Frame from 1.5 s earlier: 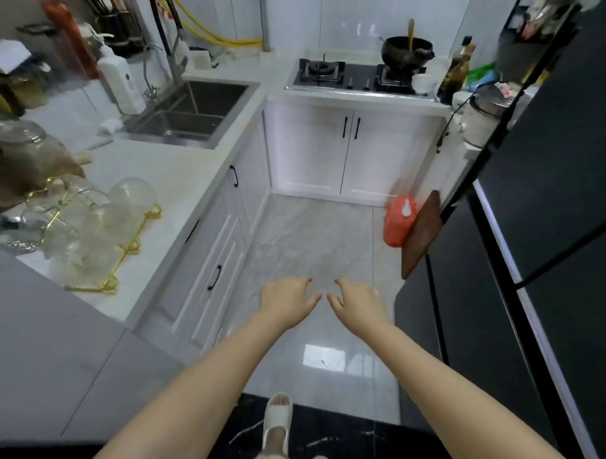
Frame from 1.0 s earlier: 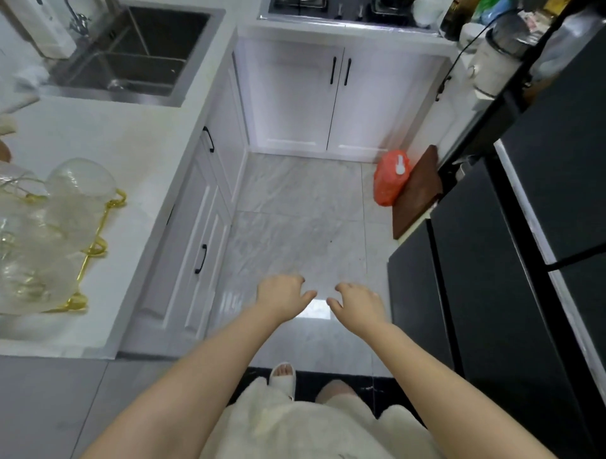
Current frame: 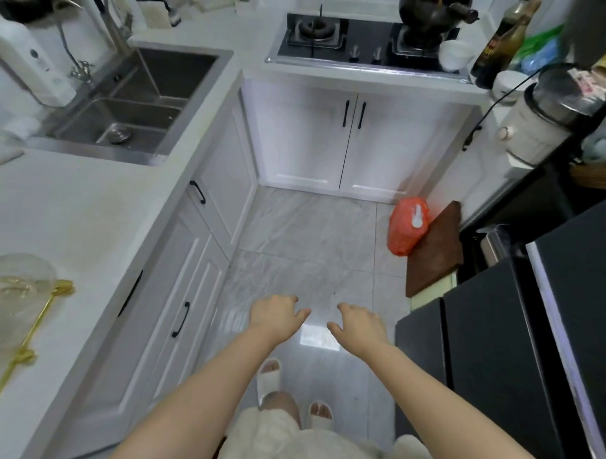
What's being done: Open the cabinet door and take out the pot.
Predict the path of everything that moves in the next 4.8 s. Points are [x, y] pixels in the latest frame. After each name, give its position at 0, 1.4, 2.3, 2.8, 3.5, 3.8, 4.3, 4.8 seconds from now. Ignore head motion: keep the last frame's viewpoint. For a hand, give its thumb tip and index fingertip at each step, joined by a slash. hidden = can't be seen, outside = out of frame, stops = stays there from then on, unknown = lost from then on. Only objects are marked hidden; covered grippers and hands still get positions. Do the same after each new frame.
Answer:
left hand: [306, 305]/[291, 300] [327, 179]/[315, 183] [321, 127]/[312, 133] [343, 112]/[334, 116] [346, 103]/[341, 105] [344, 105]/[343, 108] [341, 111]/[344, 112] [340, 116]/[341, 118]
right hand: [331, 319]/[341, 307] [347, 187]/[356, 184] [337, 132]/[347, 131] [357, 118]/[362, 118] [349, 111]/[357, 108] [346, 112]/[355, 109] [341, 116]/[345, 112] [339, 128]/[343, 119]

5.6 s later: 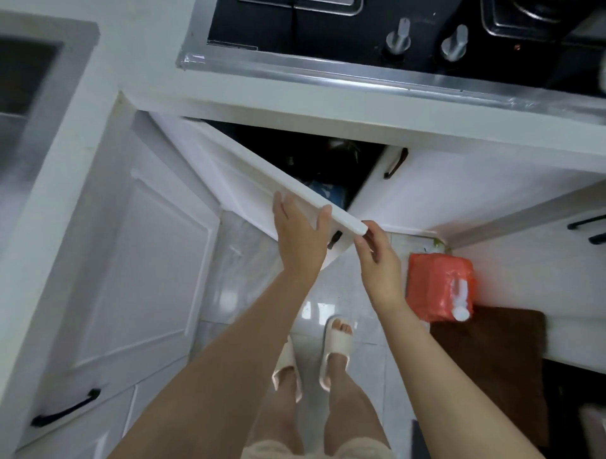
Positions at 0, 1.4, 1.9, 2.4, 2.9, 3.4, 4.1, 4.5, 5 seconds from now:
white cabinet door with black handle: [260, 194] [201, 216] [193, 213] [187, 191] stops
left hand: [325, 204]/[290, 190] [179, 312]/[174, 262] [115, 307]/[119, 265] [165, 299]/[170, 271] [263, 283]/[258, 269] [267, 229]/[259, 223] [278, 196]/[269, 185] [273, 182]/[265, 178] [278, 177]/[268, 171]
right hand: [357, 237]/[355, 225] [169, 357]/[172, 328] [115, 357]/[134, 316] [206, 318]/[218, 290] [297, 279]/[301, 256] [303, 231]/[310, 218] [298, 198]/[306, 190] [300, 182]/[310, 177] [293, 182]/[306, 172]

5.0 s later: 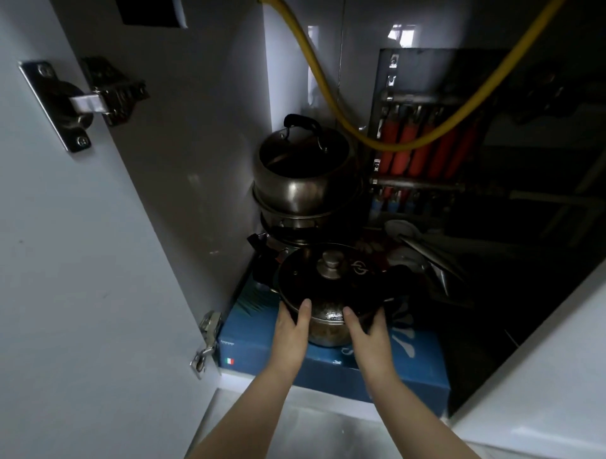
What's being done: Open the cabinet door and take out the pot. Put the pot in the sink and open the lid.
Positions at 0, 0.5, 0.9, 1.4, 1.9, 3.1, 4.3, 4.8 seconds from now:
steel pot with black handles: [329, 303] [330, 302] [323, 322] [339, 367] hidden hidden outside outside
brown glass lid with steel knob: [330, 279] [331, 280] [323, 296] [334, 293] hidden hidden hidden outside
left hand: [309, 298]/[289, 293] [314, 304]/[288, 284] [302, 329]/[278, 301] [269, 361]/[240, 286] unknown
right hand: [342, 308]/[366, 291] [342, 304]/[378, 289] [343, 324]/[374, 301] [420, 371]/[445, 331] unknown

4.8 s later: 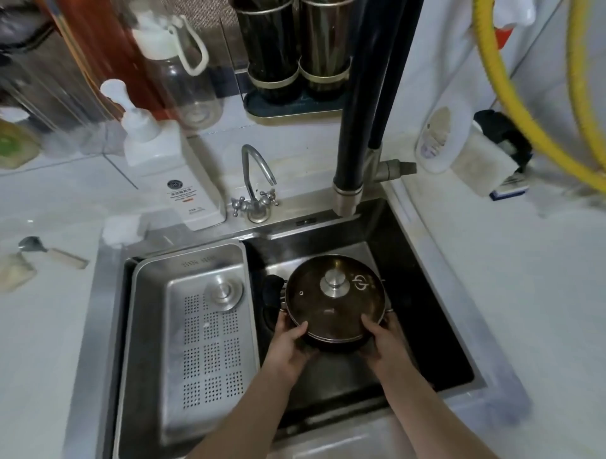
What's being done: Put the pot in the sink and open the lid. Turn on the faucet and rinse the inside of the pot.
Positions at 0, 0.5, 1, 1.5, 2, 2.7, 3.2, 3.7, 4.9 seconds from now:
steel pot with black handles: [334, 309] [334, 309] [332, 302] [332, 301] [325, 323] [337, 297] stops
brown glass lid with steel knob: [334, 296] [334, 299] [330, 296] [329, 296] [346, 277] [494, 267] [507, 264] [489, 261] [491, 260]
left hand: [312, 326]/[299, 303] [312, 329]/[300, 308] [305, 331]/[309, 313] [300, 317]/[297, 300] [294, 302]/[304, 286] [440, 285]/[455, 276] [466, 279]/[480, 271] [457, 264]/[447, 260] [307, 304]/[262, 307]
right hand: [356, 317]/[368, 302] [351, 327]/[369, 306] [339, 316]/[350, 290] [328, 291]/[329, 269] [345, 272]/[347, 242] [500, 253]/[495, 254] [517, 253]/[511, 252] [502, 244]/[496, 237] [419, 168]/[413, 178]

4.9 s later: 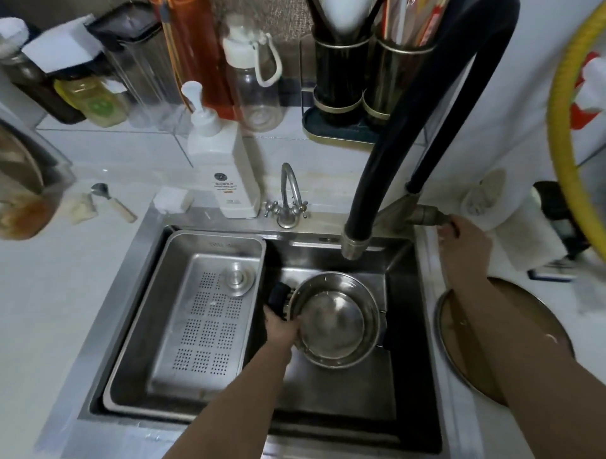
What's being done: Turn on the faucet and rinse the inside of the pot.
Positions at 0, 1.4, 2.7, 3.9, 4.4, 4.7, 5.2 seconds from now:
steel pot with black handles: [334, 319] [339, 315] [315, 320] [311, 343] [320, 320] [303, 304] [307, 320]
left hand: [305, 317]/[265, 305] [288, 280]/[287, 282] [236, 287]/[236, 276] [229, 282]/[233, 289] [238, 272]/[240, 273] [219, 265]/[223, 266] [231, 269]/[231, 273]
right hand: [452, 225]/[443, 232] [459, 227]/[444, 234] [408, 318]/[412, 306] [409, 355]/[409, 346] [412, 346]/[425, 328] [384, 324]/[400, 308] [395, 334]/[408, 321]

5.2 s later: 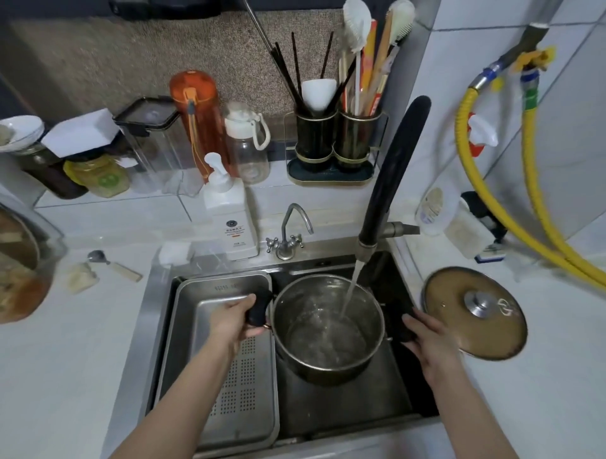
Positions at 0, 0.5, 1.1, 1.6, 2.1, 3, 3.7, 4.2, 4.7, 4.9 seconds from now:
steel pot with black handles: [328, 327] [332, 328] [341, 329] [334, 326] [327, 314] [315, 308] [302, 293] [292, 290] [278, 306] [268, 307]
left hand: [256, 298]/[257, 301] [261, 293]/[261, 299] [268, 297]/[269, 303] [265, 292]/[263, 300] [260, 316]/[258, 303] [246, 340]/[236, 317] [235, 341]/[218, 335] [225, 339]/[208, 331] [207, 326]/[190, 314] [193, 329]/[177, 320]
right hand: [401, 318]/[406, 308] [407, 319]/[410, 310] [414, 318]/[417, 308] [404, 315]/[407, 310] [395, 329]/[405, 306] [383, 319]/[392, 294] [374, 316]/[382, 296] [362, 307]/[369, 288] [341, 289]/[341, 279] [336, 279]/[333, 281]

